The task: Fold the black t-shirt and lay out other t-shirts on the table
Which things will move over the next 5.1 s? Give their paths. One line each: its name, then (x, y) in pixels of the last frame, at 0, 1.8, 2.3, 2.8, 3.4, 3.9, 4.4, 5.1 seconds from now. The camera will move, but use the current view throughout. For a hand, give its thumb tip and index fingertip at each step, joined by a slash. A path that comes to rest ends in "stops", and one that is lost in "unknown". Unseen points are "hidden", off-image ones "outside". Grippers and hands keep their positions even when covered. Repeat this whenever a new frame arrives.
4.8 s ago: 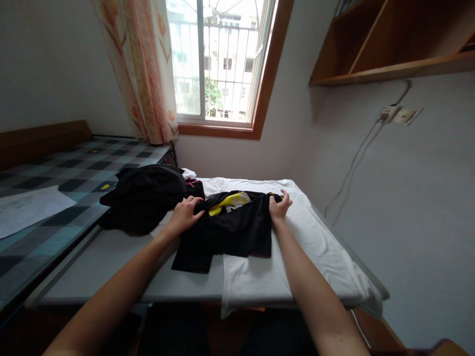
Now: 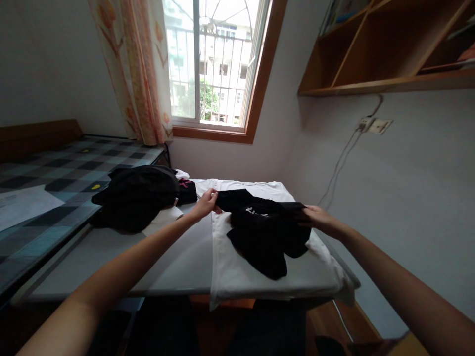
black t-shirt with white lettering: (264, 229) (277, 202) (274, 247) (270, 248) (267, 242) (262, 238) (260, 237) (269, 236)
left hand: (224, 193)/(220, 196) (247, 191)/(252, 189) (227, 201)/(229, 194) (224, 206)/(230, 196) (232, 180)/(230, 185) (216, 186)/(213, 186) (203, 176)/(204, 170) (220, 216)/(221, 214)
right hand: (295, 206)/(290, 206) (313, 175)/(304, 180) (303, 189)/(303, 181) (292, 204)/(285, 196) (281, 182)/(285, 185) (260, 195)/(264, 190) (259, 192)/(262, 189) (293, 208)/(297, 209)

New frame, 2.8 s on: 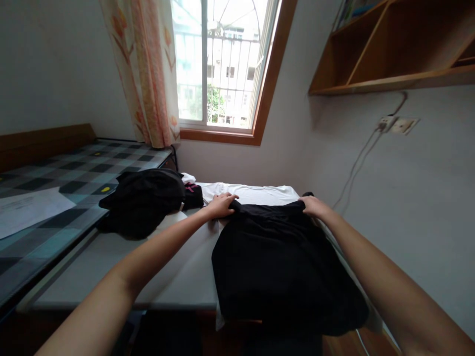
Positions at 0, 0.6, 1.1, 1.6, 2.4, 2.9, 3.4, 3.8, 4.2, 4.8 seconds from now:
black t-shirt with white lettering: (281, 259) (278, 253) (272, 247) (270, 246) (280, 246) (278, 251) (278, 259) (284, 263) (288, 269) (282, 264)
left hand: (231, 212)/(238, 201) (240, 184)/(238, 190) (223, 190)/(220, 190) (209, 180)/(210, 174) (227, 223)/(228, 221) (225, 255)/(229, 255) (225, 283)/(230, 280) (225, 315)/(235, 308) (249, 344)/(242, 342) (228, 251)/(233, 247)
right hand: (304, 211)/(297, 202) (293, 187)/(296, 190) (268, 200)/(273, 195) (267, 197)/(271, 193) (305, 215)/(311, 217) (316, 240)/(323, 244) unknown

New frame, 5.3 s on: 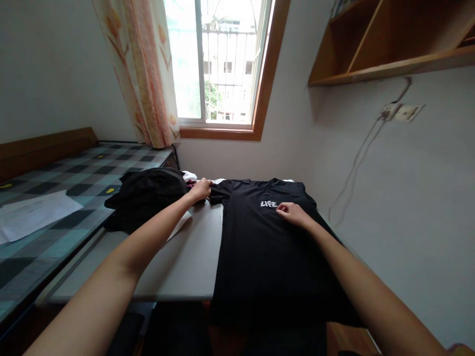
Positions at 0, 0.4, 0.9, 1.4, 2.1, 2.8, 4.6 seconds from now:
black t-shirt with white lettering: (275, 243) (275, 241) (272, 232) (271, 226) (266, 224) (265, 226) (270, 227)
left hand: (209, 188)/(213, 186) (214, 188)/(210, 187) (210, 187)/(204, 189) (208, 185)/(205, 186) (203, 180)/(203, 179) (206, 185)/(206, 182) (213, 187)/(208, 187)
right hand: (277, 212)/(277, 214) (247, 196)/(246, 198) (231, 179)/(229, 180) (233, 180)/(232, 180) (229, 176)/(229, 176) (278, 181)/(280, 181) (303, 180)/(303, 180)

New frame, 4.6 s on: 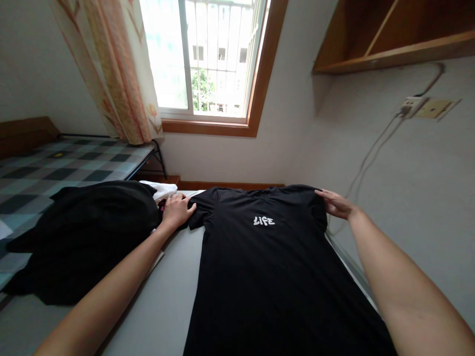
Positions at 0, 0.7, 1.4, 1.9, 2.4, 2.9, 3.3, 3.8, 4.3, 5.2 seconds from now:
black t-shirt with white lettering: (271, 262) (271, 258) (263, 251) (260, 250) (265, 253) (267, 252) (265, 253) (268, 262) (268, 264) (272, 273)
left hand: (196, 204)/(190, 201) (195, 204)/(190, 201) (195, 203)/(191, 200) (189, 199)/(190, 198) (186, 201)/(190, 199) (185, 201)/(189, 199) (186, 200)/(189, 197) (191, 198)/(188, 199) (199, 196)/(195, 194) (204, 219)/(210, 217)
right hand: (312, 194)/(312, 194) (312, 196)/(311, 195) (273, 188)/(274, 188) (272, 182)/(271, 183) (293, 189)/(290, 190) (307, 186)/(307, 185) (296, 189)/(297, 188) (242, 222)/(241, 210) (243, 222)/(242, 210) (251, 221)/(250, 216)

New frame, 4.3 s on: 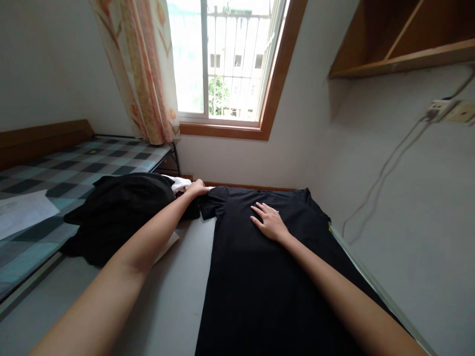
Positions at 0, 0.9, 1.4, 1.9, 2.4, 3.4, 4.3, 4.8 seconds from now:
black t-shirt with white lettering: (275, 259) (277, 266) (280, 278) (288, 290) (289, 293) (290, 308) (290, 320) (293, 337)
left hand: (212, 191)/(208, 189) (216, 211)/(221, 210) (211, 270)/(225, 258) (215, 318)/(231, 299) outside/(229, 348) outside outside outside
right hand: (251, 217)/(251, 207) (260, 217)/(259, 213) (291, 251)/(287, 239) (377, 321)/(383, 326) outside outside outside outside

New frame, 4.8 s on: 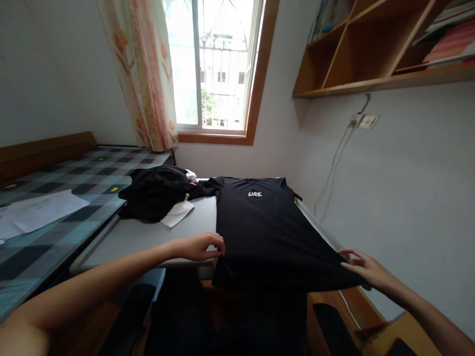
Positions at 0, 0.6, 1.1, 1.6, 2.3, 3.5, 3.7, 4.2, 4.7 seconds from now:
left hand: (222, 255)/(224, 259) (222, 264)/(223, 265) (241, 210)/(241, 201) (242, 207)/(236, 197) (242, 214)/(237, 204) (205, 187)/(204, 187) (207, 186)/(208, 185) (235, 183)/(233, 183) (237, 182)/(235, 182)
right hand: (337, 259)/(337, 253) (340, 272)/(339, 269) (282, 217)/(280, 218) (262, 200)/(265, 195) (269, 213)/(270, 206) (270, 190)/(273, 191) (270, 190)/(273, 190) (266, 183)/(266, 182) (268, 180)/(267, 179)

